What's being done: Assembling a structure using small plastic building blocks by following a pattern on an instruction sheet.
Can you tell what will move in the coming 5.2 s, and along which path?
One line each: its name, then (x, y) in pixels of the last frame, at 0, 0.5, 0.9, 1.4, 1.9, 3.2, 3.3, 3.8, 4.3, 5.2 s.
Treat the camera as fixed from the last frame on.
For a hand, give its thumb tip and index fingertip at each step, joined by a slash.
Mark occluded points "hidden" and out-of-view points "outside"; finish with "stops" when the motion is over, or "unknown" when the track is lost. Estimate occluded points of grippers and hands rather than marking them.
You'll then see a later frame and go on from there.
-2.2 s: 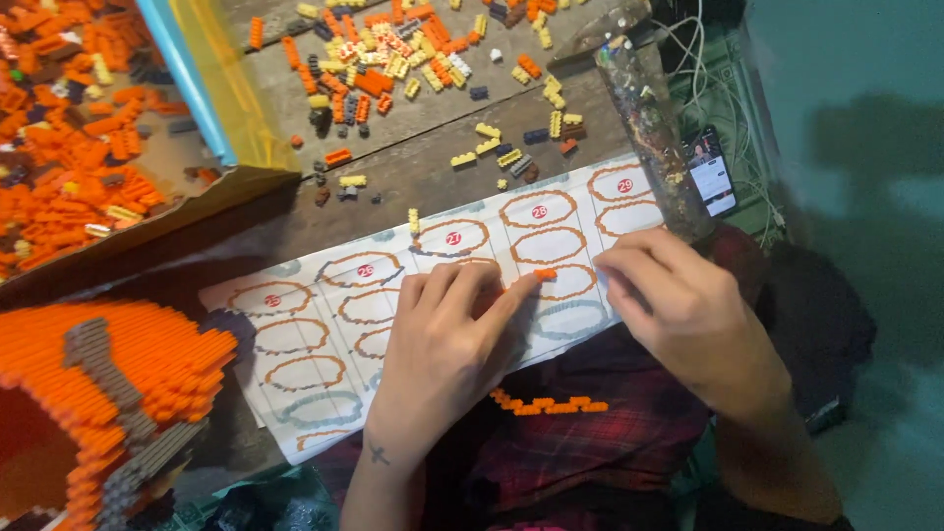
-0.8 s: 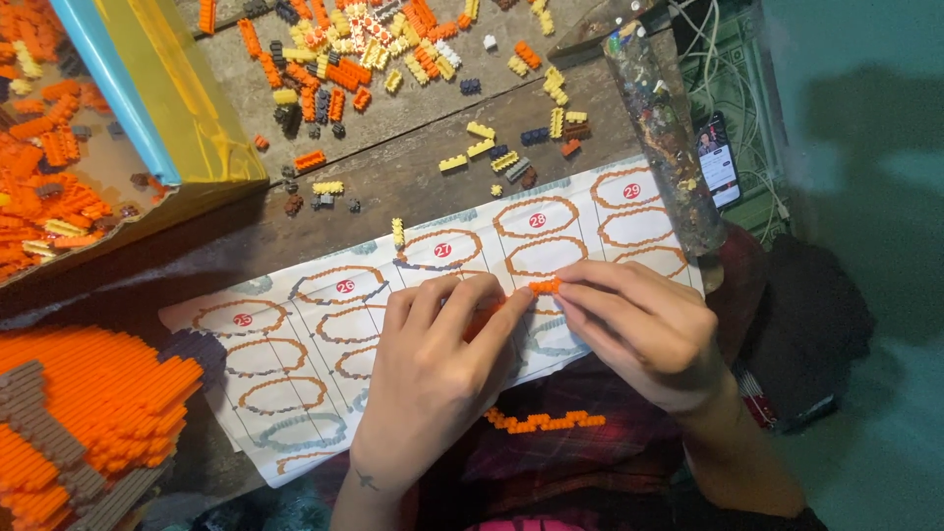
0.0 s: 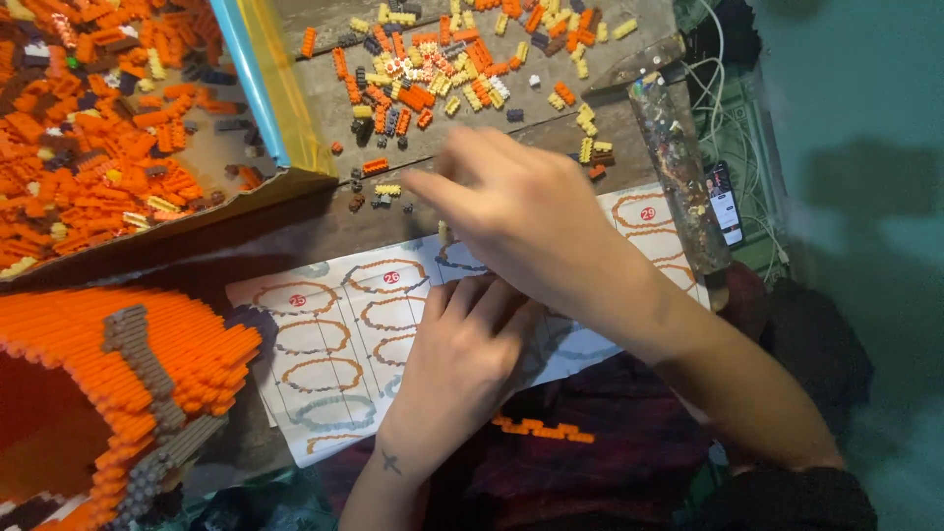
curved chain of orange blocks: (513, 426) (524, 304) stops
ridged orange block: (375, 167) (541, 198) (609, 274) (582, 295) (571, 296) (571, 294) (572, 293) hidden hidden hidden
ridged orange block: hidden hidden hidden hidden hidden hidden hidden (493, 79) (494, 101) (595, 303)
right hand: (452, 197)/(413, 174) (547, 217)/(549, 193) (615, 303)/(610, 279) (593, 314)/(588, 293) (584, 312)/(581, 297) (582, 318)/(577, 297) (581, 317)/(574, 296) (502, 123)/(480, 98) (505, 119)/(493, 92) (606, 323)/(603, 305)

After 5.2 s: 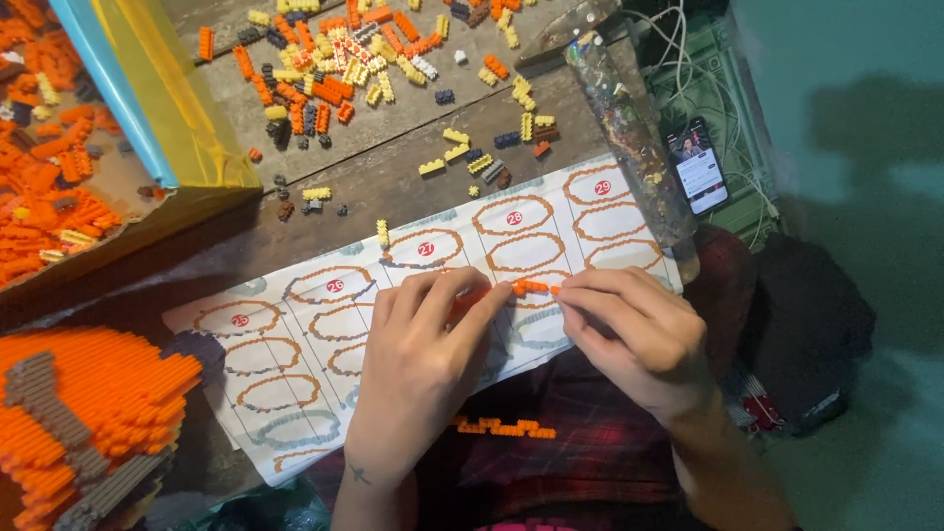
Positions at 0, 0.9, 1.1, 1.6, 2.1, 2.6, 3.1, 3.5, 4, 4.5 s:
curved chain of orange blocks: (475, 296) (475, 296) (475, 297) (473, 298) (462, 304) (469, 300) (470, 299) (471, 304) (458, 311) (459, 307)
ridged orange block: (556, 291) (555, 289) (553, 292) (533, 289) hidden hidden hidden hidden hidden hidden
tiny orange block: hidden hidden hidden hidden hidden hidden (477, 94) (585, 280) (566, 278) (538, 291)
right hand: (571, 310)/(564, 293) (565, 308)/(561, 295) (563, 312)/(557, 294) (552, 313)/(538, 293) (483, 204)/(479, 193) (511, 95)/(503, 79) (486, 109)/(472, 81) (589, 298)/(588, 276) (571, 298)/(566, 279) (542, 316)/(541, 302)

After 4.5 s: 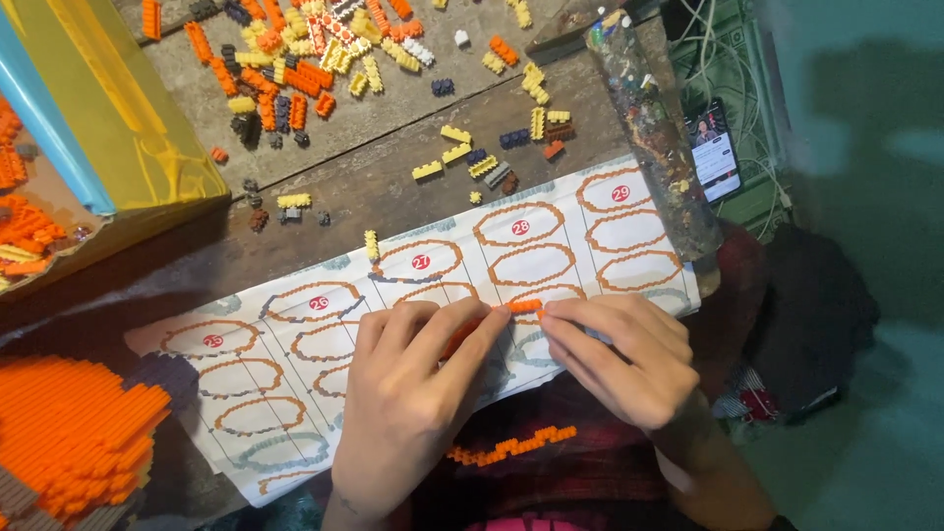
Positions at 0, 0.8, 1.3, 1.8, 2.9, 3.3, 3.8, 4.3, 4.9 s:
ridged orange block: (503, 50) (503, 50) (503, 50) (503, 50) (503, 50) (494, 72) (576, 296) (551, 311) (547, 318)
right hand: (548, 335)/(549, 323) (546, 332)/(546, 318) (544, 335)/(541, 314) (545, 338)/(538, 317) (555, 168)/(542, 159) (505, 73)/(502, 69) (588, 335)/(577, 303) (559, 333)/(560, 317) (557, 341)/(554, 324)

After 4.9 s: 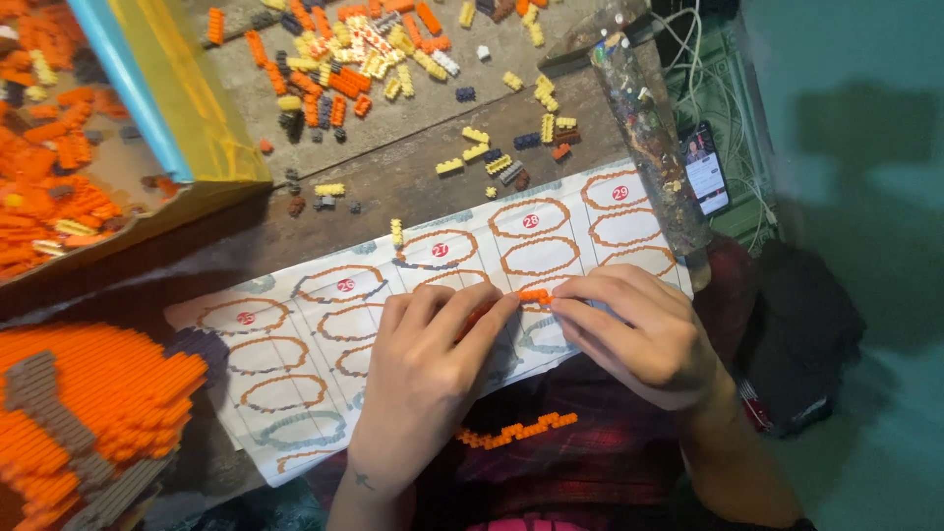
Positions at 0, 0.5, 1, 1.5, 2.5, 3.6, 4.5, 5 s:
curved chain of orange blocks: (481, 313) (487, 304) (483, 312) (482, 312) (479, 310) (478, 314) (487, 298) (433, 287)
long orange block: hidden hidden (349, 85) (487, 164) (572, 302) (569, 295) hidden hidden
left hand: (500, 343)/(513, 295) (497, 339)/(506, 294) (492, 341)/(503, 297) (494, 344)/(513, 289) (499, 340)/(516, 286) (501, 342)/(518, 288) (471, 336)/(462, 294) (421, 332)/(412, 288)
right hand: (562, 323)/(560, 304) (455, 194)/(443, 175) (359, 93)/(383, 79) (501, 170)/(498, 155) (587, 328)/(584, 308) (581, 326)/(571, 297) (574, 314)/(573, 294) (485, 217)/(486, 212)

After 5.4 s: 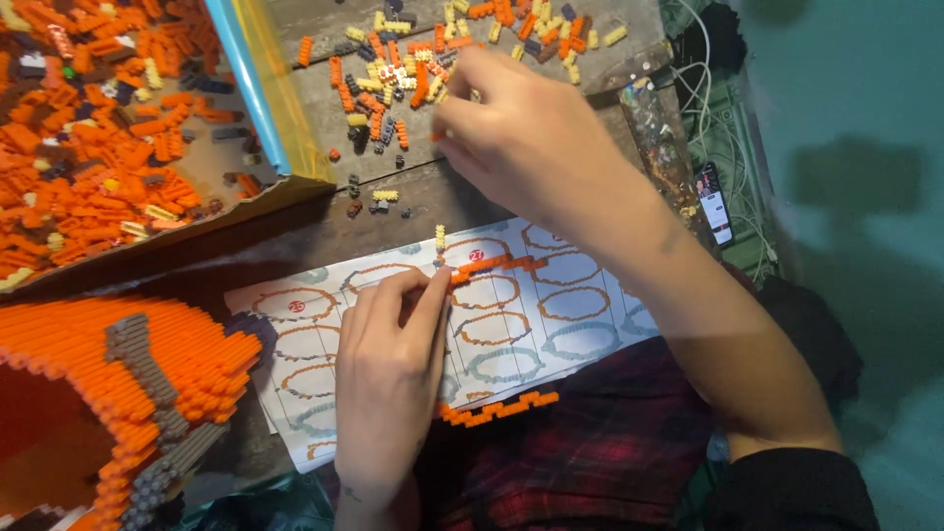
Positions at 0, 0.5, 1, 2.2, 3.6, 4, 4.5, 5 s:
curved chain of orange blocks: (459, 276) (478, 267) (510, 266) (512, 266) (414, 321) (412, 326) (411, 316) (416, 315)
short orange block: (438, 142) (628, 280) (613, 293) (602, 294) (546, 274) hidden hidden hidden
small orange block: hidden hidden hidden hidden hidden (421, 105) (590, 188) (616, 291)
left hand: (446, 314)/(443, 269) (461, 313)/(462, 265) (520, 327)/(520, 280) (520, 328)/(537, 266) (517, 331)/(534, 268) (512, 332)/(529, 272) (510, 331)/(548, 270) (514, 339)/(552, 273)
right hand: (445, 133)/(458, 133) (642, 298)/(636, 272) (615, 304)/(619, 287) (609, 312)/(608, 301) (562, 307)/(553, 279) (436, 106)/(446, 95) (598, 215)/(590, 189) (621, 310)/(624, 289)

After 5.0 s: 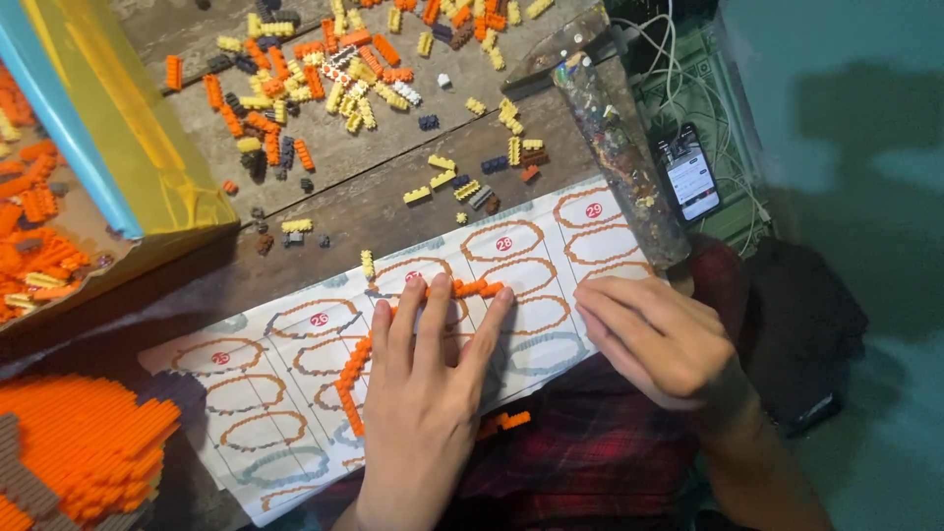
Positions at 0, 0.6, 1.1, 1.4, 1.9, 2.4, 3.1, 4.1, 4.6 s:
curved chain of orange blocks: (361, 351) (362, 350) (361, 350) (362, 351) (366, 354) (361, 349) (370, 345) (336, 373) (338, 384)
small orange block: (580, 294) (542, 303) (510, 301) (511, 300) hidden hidden hidden hidden hidden
left hand: (476, 358)/(505, 286) (478, 360)/(490, 287) (478, 360)/(490, 288) (476, 360)/(490, 288) (479, 363)/(492, 291) (483, 359)/(511, 301) (483, 361)/(512, 295) (454, 382)/(457, 326) outside
right hand: (589, 313)/(587, 292) (557, 332)/(550, 308) (528, 333)/(519, 307) (525, 329)/(516, 302) (579, 334)/(569, 311) (570, 306)/(563, 281) (570, 297)/(563, 276) (509, 409)/(502, 395) (502, 412)/(495, 393)

